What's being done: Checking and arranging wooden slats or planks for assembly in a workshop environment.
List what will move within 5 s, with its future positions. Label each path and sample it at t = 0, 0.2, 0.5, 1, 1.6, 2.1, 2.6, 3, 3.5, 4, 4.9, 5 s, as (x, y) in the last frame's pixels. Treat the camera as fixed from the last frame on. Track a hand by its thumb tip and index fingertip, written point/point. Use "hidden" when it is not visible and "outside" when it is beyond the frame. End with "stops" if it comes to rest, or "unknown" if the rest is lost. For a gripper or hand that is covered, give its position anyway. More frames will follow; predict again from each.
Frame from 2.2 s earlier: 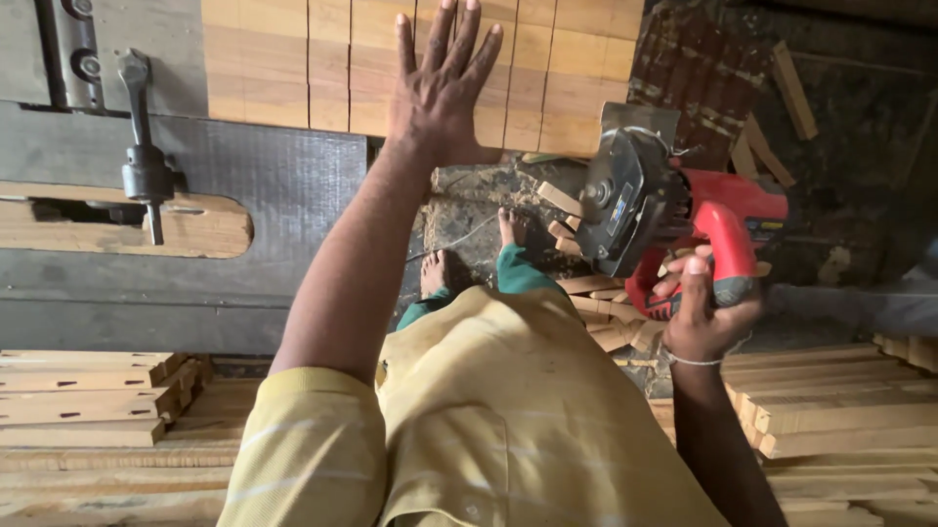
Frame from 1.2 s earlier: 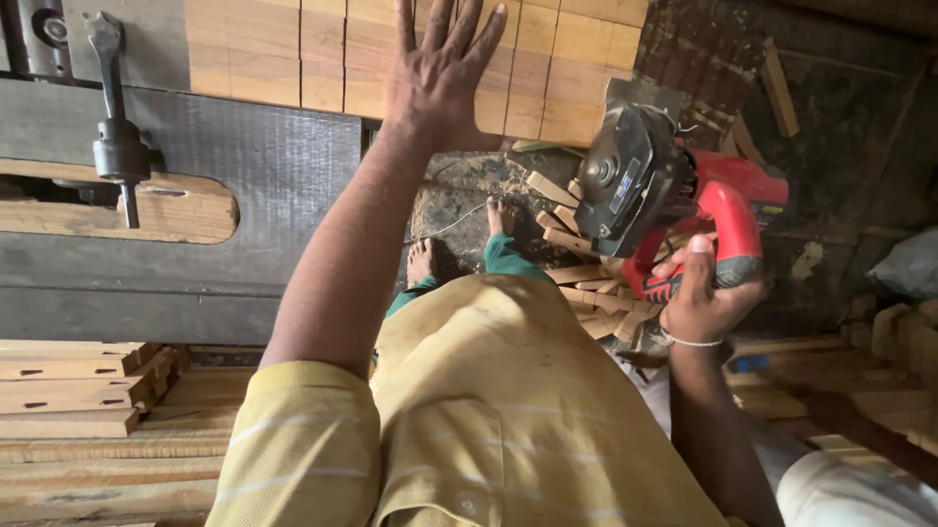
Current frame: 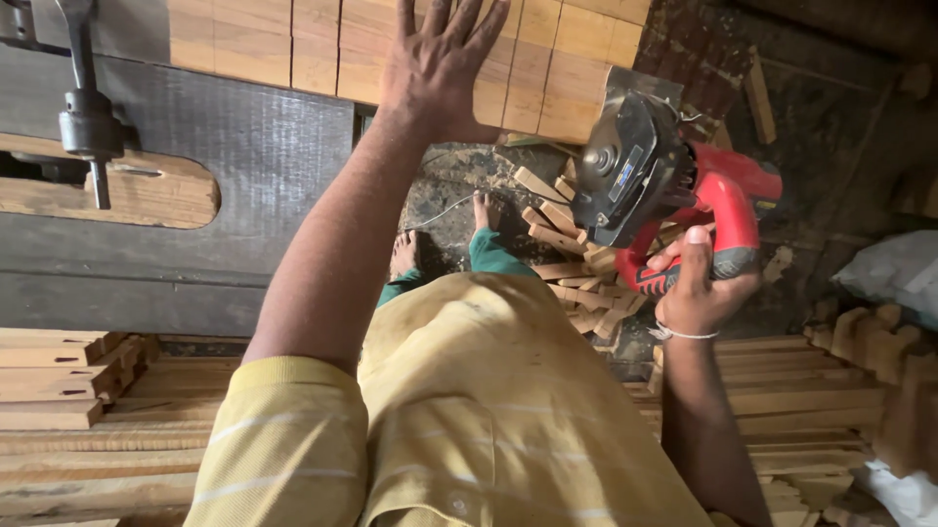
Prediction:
red circular saw: (668, 183) (667, 180) (671, 170) (672, 161) (678, 133) (669, 119) (684, 96) (693, 76) (696, 59) (699, 36) outside outside
right hand: (695, 228)/(705, 207) (697, 225)/(704, 211) (707, 215)/(711, 204) (712, 204)/(712, 197) (725, 177)/(726, 167) (715, 158)/(727, 126) (734, 132)/(746, 98) (744, 113)/(752, 84) (751, 91)/(756, 61) (754, 65)/(758, 36) (761, 17)/(757, 16) (767, 5)/(759, 14)

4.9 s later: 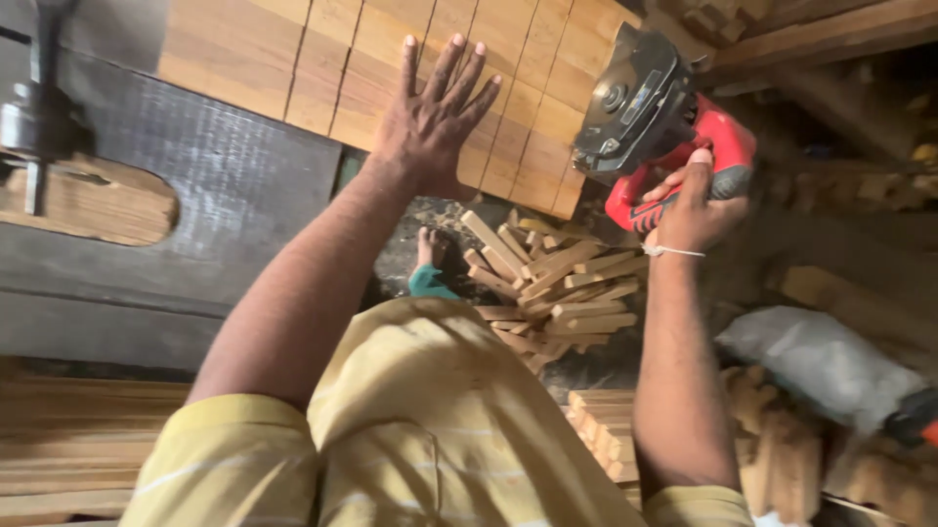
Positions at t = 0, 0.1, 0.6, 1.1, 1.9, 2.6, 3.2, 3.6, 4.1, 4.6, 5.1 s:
red circular saw: (661, 127) (654, 122) (647, 90) (651, 66) outside (735, 182) (637, 196) (683, 151) stops
right hand: (699, 152)/(695, 150) (705, 145)/(697, 149) (710, 106)/(714, 87) (712, 75)/(704, 77) outside (613, 256)/(605, 252) (569, 242)/(562, 238) (603, 240)/(583, 236) (521, 199)/(505, 204) (486, 207)/(496, 190) (492, 215)/(511, 196)

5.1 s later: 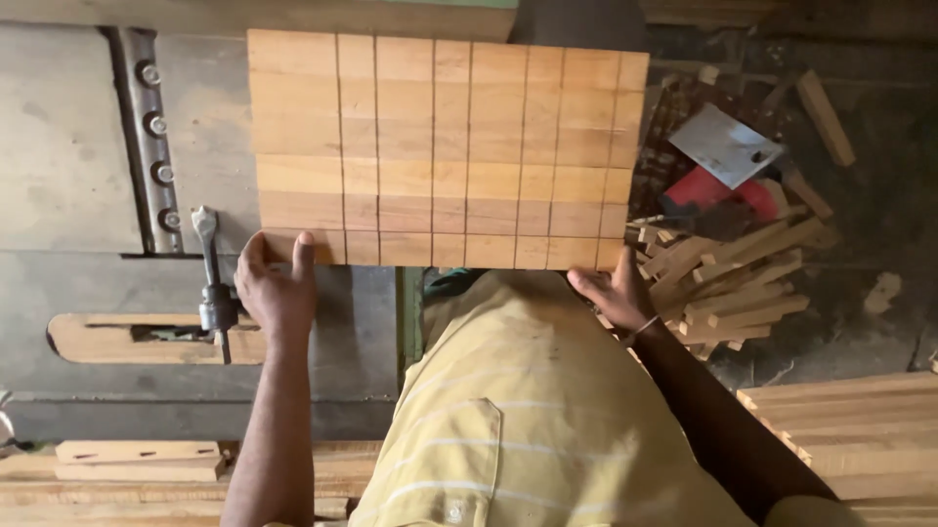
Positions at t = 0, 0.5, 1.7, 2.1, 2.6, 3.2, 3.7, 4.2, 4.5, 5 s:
grooved light wooden slat: (443, 250) (427, 279) (481, 328) (474, 329) (471, 346) (247, 391) (230, 376) (225, 373) (226, 372) (224, 393)
grooved pinkish wooden slat: (443, 215) (443, 215) (443, 215) (443, 215) (443, 215) (443, 215) (432, 249) (429, 255) (423, 246) (414, 223)
left hand: (308, 238)/(255, 236) (218, 252)/(187, 254) (266, 328)/(233, 309) (270, 326)/(244, 315) (227, 381)/(196, 353) (290, 381)/(259, 363) (256, 379)/(236, 363) (249, 374)/(229, 357) (253, 372)/(235, 353) (255, 387)/(238, 372)
right hand: (573, 273)/(594, 245) (615, 319)/(630, 282) (702, 283)/(665, 297) (698, 276)/(662, 301) (709, 301)/(658, 298) (553, 258)/(585, 208) (586, 264)/(589, 246) (602, 250)/(604, 255) (590, 252)/(593, 247) (557, 263)/(575, 223)

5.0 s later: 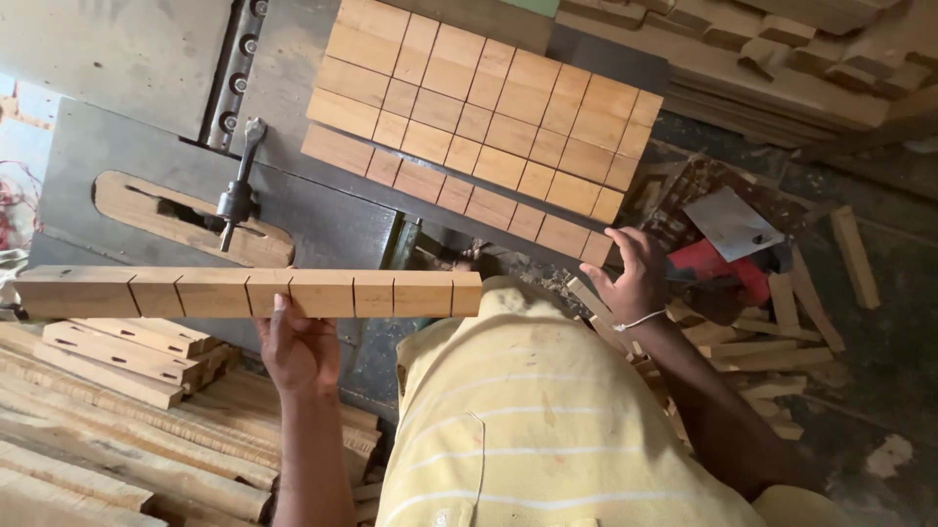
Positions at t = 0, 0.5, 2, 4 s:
grooved light wooden slat: (249, 293) (242, 304) (231, 287) (443, 218)
grooved light wooden slat: (497, 56) (497, 56) (494, 51) (527, 134)
left hand: (276, 299)/(264, 281) (255, 300)/(259, 284) (244, 282)/(244, 267) (411, 202)/(393, 204)
right hand: (583, 266)/(610, 230) (611, 255)/(621, 258) (613, 127)/(652, 95) (716, 186)/(735, 172)

